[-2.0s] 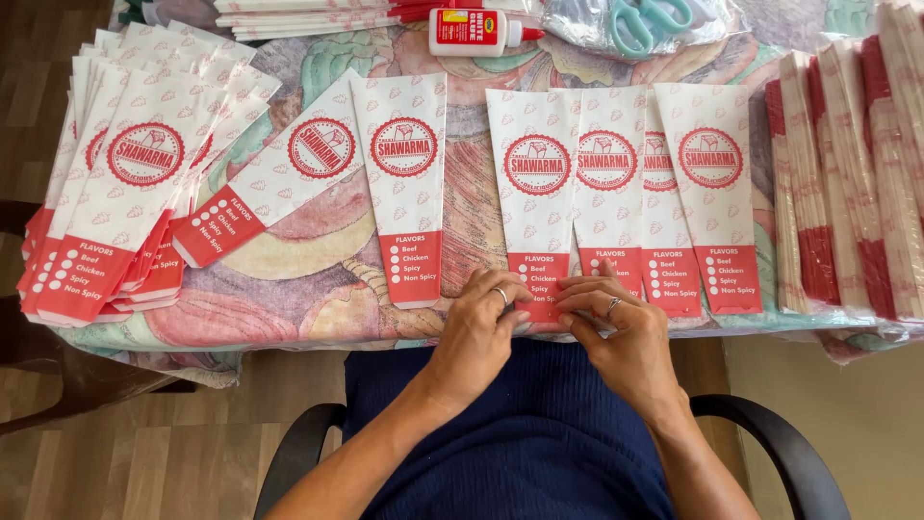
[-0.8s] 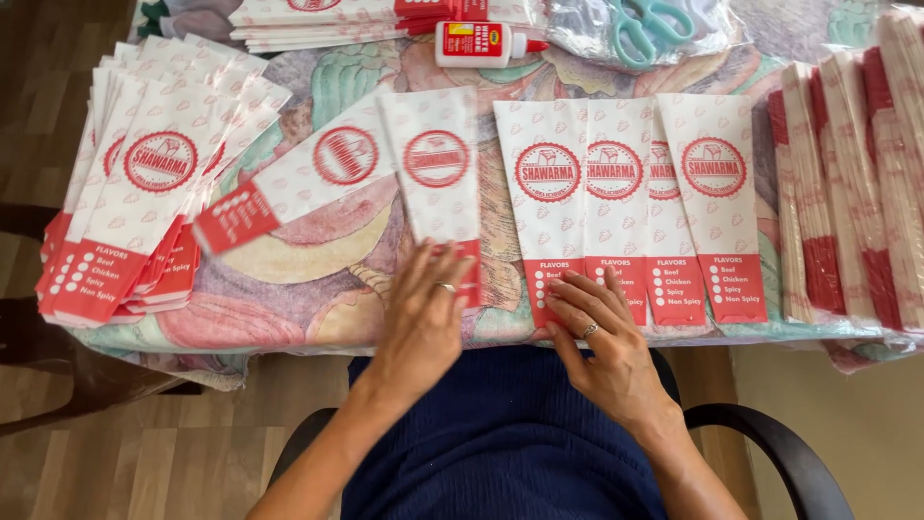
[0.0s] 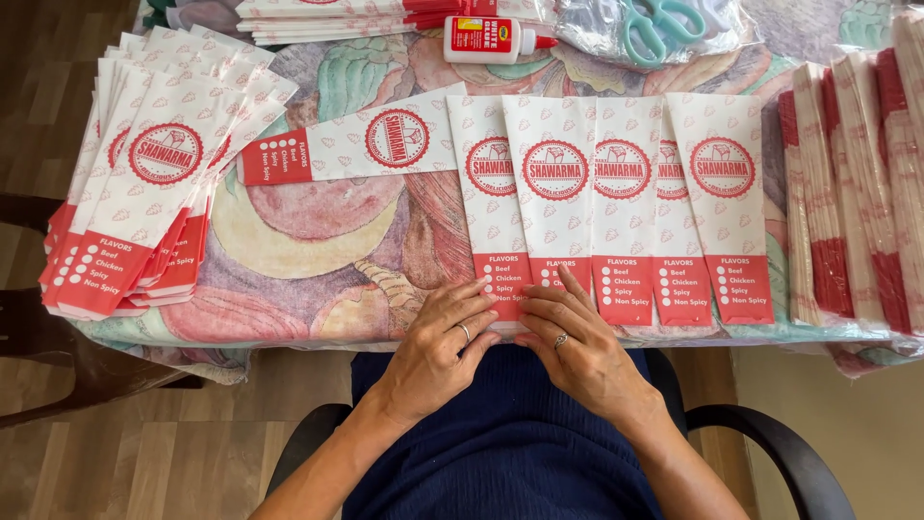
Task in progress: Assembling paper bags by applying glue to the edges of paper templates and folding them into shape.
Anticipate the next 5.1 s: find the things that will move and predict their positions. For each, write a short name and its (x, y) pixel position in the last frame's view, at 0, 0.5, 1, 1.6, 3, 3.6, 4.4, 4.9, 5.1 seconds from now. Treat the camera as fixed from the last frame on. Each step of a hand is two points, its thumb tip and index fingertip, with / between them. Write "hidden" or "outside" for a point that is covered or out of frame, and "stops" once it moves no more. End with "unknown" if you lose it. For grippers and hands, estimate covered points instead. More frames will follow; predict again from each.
red and white shawarma paper bag: (354, 146) (354, 146) (354, 146) (354, 146) (423, 224) (421, 227) (421, 217) stops
left hand: (505, 333)/(498, 316) (501, 317)/(495, 316) (495, 316)/(500, 298) (486, 319)/(492, 293) (445, 277)/(445, 248) (427, 344)/(426, 333) (425, 316)/(425, 308) (252, 264)/(246, 227) (153, 265)/(108, 209)
right hand: (516, 330)/(518, 319) (517, 317)/(524, 320) (520, 319)/(515, 315) (554, 323)/(545, 313) (505, 319)/(499, 294) (442, 355)/(449, 336) (447, 321)/(456, 319) (452, 324)/(447, 320) (454, 325)/(438, 315)

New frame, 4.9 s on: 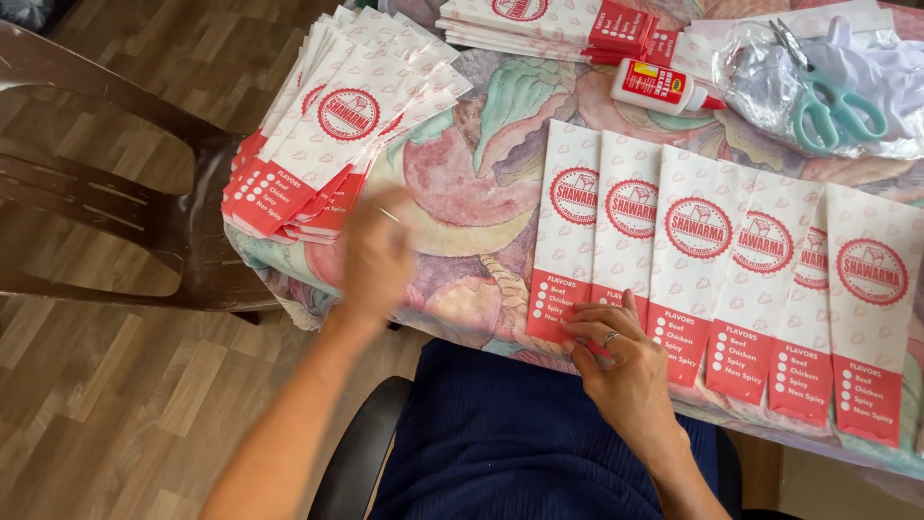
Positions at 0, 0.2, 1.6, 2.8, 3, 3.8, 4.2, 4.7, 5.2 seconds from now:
red and white shawarma paper bag: (318, 144) (323, 146) (524, 216) stops
red and white shawarma paper bag: hidden hidden (330, 149) (330, 149) (330, 149) (467, 200) stops
left hand: (398, 228)/(411, 195) (311, 204)/(297, 146) (495, 330)/(501, 315) (484, 306)/(495, 300) (431, 268)/(461, 260) (443, 259)/(461, 233) (433, 299)/(432, 289) (433, 290)/(430, 287) (423, 282)/(432, 279)
right hand: (566, 339)/(564, 333) (567, 340)/(556, 326) (509, 338)/(516, 327) (507, 319)/(512, 314) (508, 321)/(513, 315) (512, 319)/(499, 297) (460, 316)/(461, 307) (450, 299)/(455, 302) (457, 303)/(457, 298)

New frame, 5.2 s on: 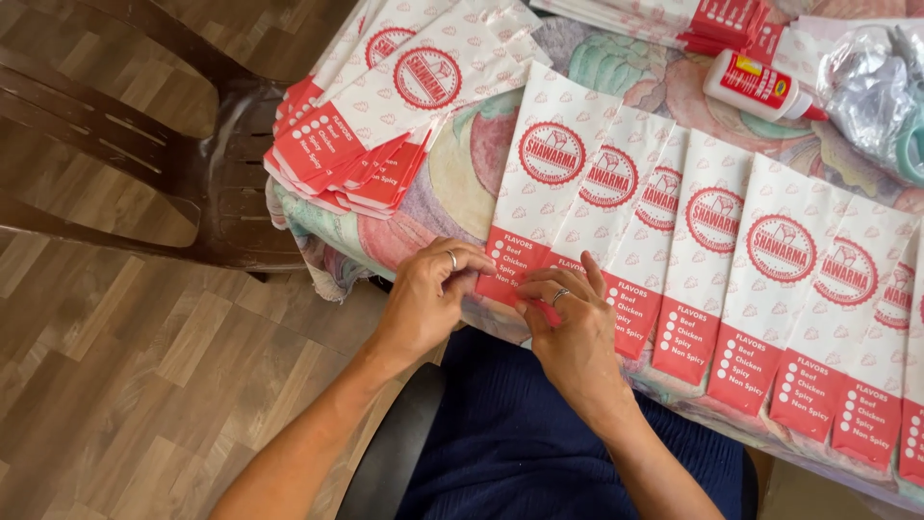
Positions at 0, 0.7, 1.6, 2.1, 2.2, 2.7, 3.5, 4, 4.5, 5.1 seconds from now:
red and white shawarma paper bag: (390, 104) (393, 94) (392, 97) (472, 156) (470, 157) (484, 158) (482, 164) (479, 171) stops
left hand: (481, 276)/(493, 276) (424, 162)/(379, 71) (429, 122)/(402, 70) (510, 148)/(468, 143) (470, 158)/(466, 144) (513, 201)/(516, 168) (435, 275)/(441, 254) (427, 267)/(432, 267) (434, 257)/(441, 254) (430, 269)/(441, 259)
right hand: (515, 304)/(517, 298) (522, 302)/(518, 299) (523, 300)/(517, 301) (520, 305)/(513, 304) (520, 303)/(512, 298) (534, 301)/(510, 287) (498, 293)/(475, 280) (450, 281)/(457, 281) (461, 275)/(465, 274) (517, 288)/(521, 268)

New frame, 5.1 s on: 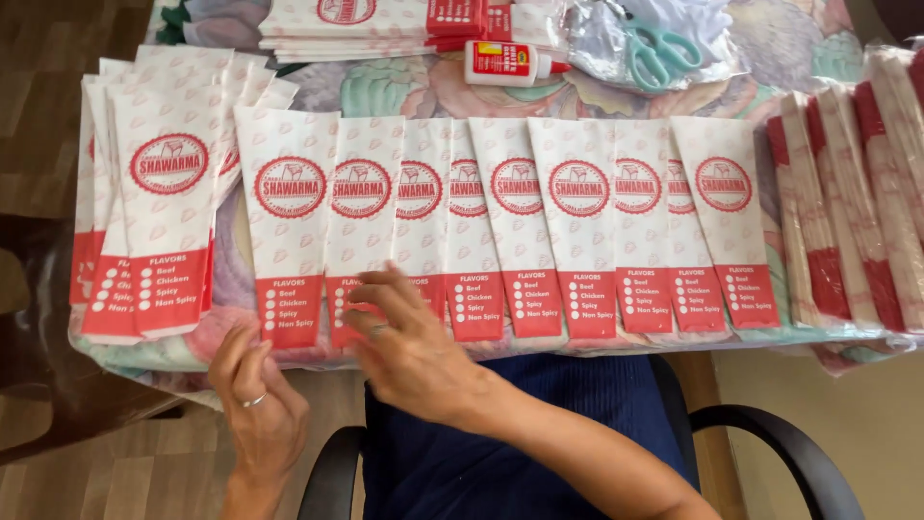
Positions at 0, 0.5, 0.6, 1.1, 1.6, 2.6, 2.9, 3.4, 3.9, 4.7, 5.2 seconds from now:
white glue bottle with red nozzle: (510, 64) (510, 64) (502, 63) (668, 25) (905, 374) (831, 360) (862, 362) (885, 374) (864, 364) (860, 376) (766, 362)
left hand: (261, 359)/(265, 345) (289, 338)/(253, 344) (306, 325)/(275, 328) (561, 246)/(563, 223) (755, 304)/(750, 305) (730, 348)/(742, 313) (729, 343)/(747, 311) (750, 324)/(748, 311) (724, 313)/(742, 314) (693, 306)/(691, 303) (676, 355)/(682, 319)
right hand: (350, 338)/(342, 319) (543, 89)/(535, 80) (507, 62)/(509, 28) (635, 51)/(659, 19) (892, 377)/outside (812, 362)/(857, 366) (842, 358)/(895, 367) (869, 367)/(917, 385) (843, 358)/(892, 369) (847, 378)/(889, 388) (746, 367)/(791, 364)

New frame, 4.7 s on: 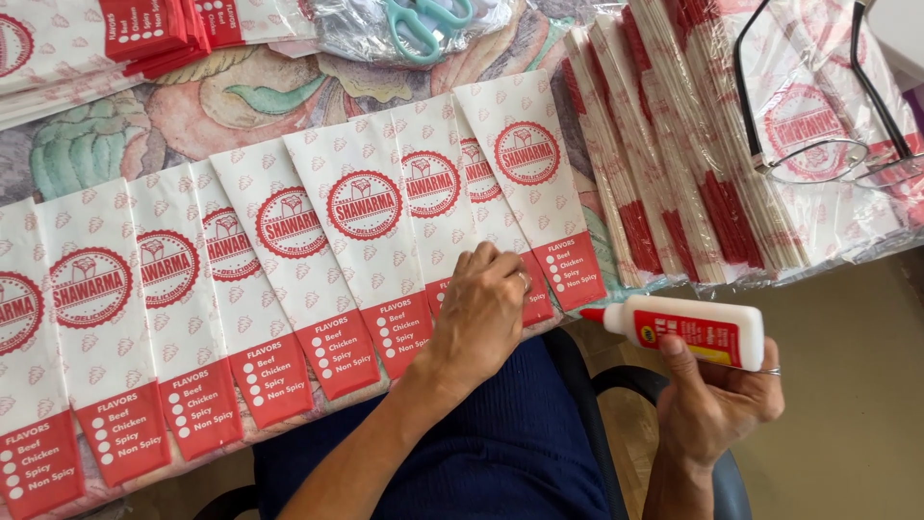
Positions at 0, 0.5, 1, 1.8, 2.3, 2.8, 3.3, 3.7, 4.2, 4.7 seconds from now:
white glue bottle with red nozzle: (681, 328) (597, 335) (643, 330) (657, 328) (564, 338) (589, 333) (540, 341) (592, 331) (512, 353) (495, 357)
left hand: (525, 290)/(524, 287) (521, 345)/(517, 307) (520, 315)/(523, 297) (489, 299)/(503, 291) (470, 353)/(466, 315) (476, 345)/(465, 317) (449, 322)/(465, 310) (450, 316)/(462, 312) (399, 359)/(407, 338) (423, 384)/(411, 327)
right hand: (666, 338)/(707, 335) (577, 348)/(618, 333) (624, 339)/(667, 331) (646, 336)/(685, 332) (545, 352)/(577, 339) (574, 346)/(614, 334) (521, 357)/(560, 343) (584, 343)/(623, 319) (494, 373)/(535, 348) (478, 376)/(514, 346)

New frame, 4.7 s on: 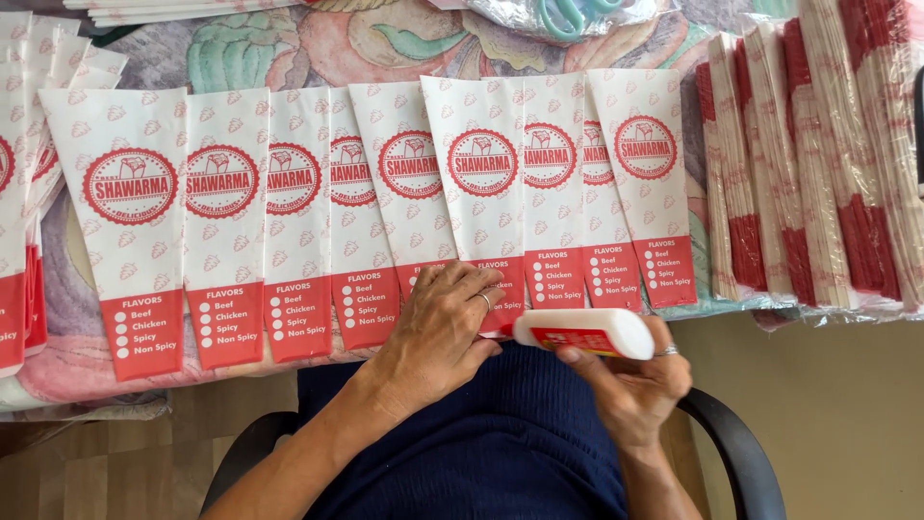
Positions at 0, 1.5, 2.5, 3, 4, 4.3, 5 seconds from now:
white glue bottle with red nozzle: (583, 334) (555, 328) (541, 326) (531, 321) (420, 321) (470, 315) (442, 319)
left hand: (500, 347)/(502, 290) (439, 343)/(438, 310) (434, 323)/(441, 307) (408, 312)/(443, 305) (361, 356)/(369, 317) (373, 346)/(377, 311) (353, 320)/(380, 310)
right hand: (564, 348)/(605, 327) (537, 346)/(582, 322) (522, 343)/(566, 324) (516, 338)/(557, 315) (416, 343)/(440, 305) (463, 336)/(501, 310) (428, 340)/(462, 312)

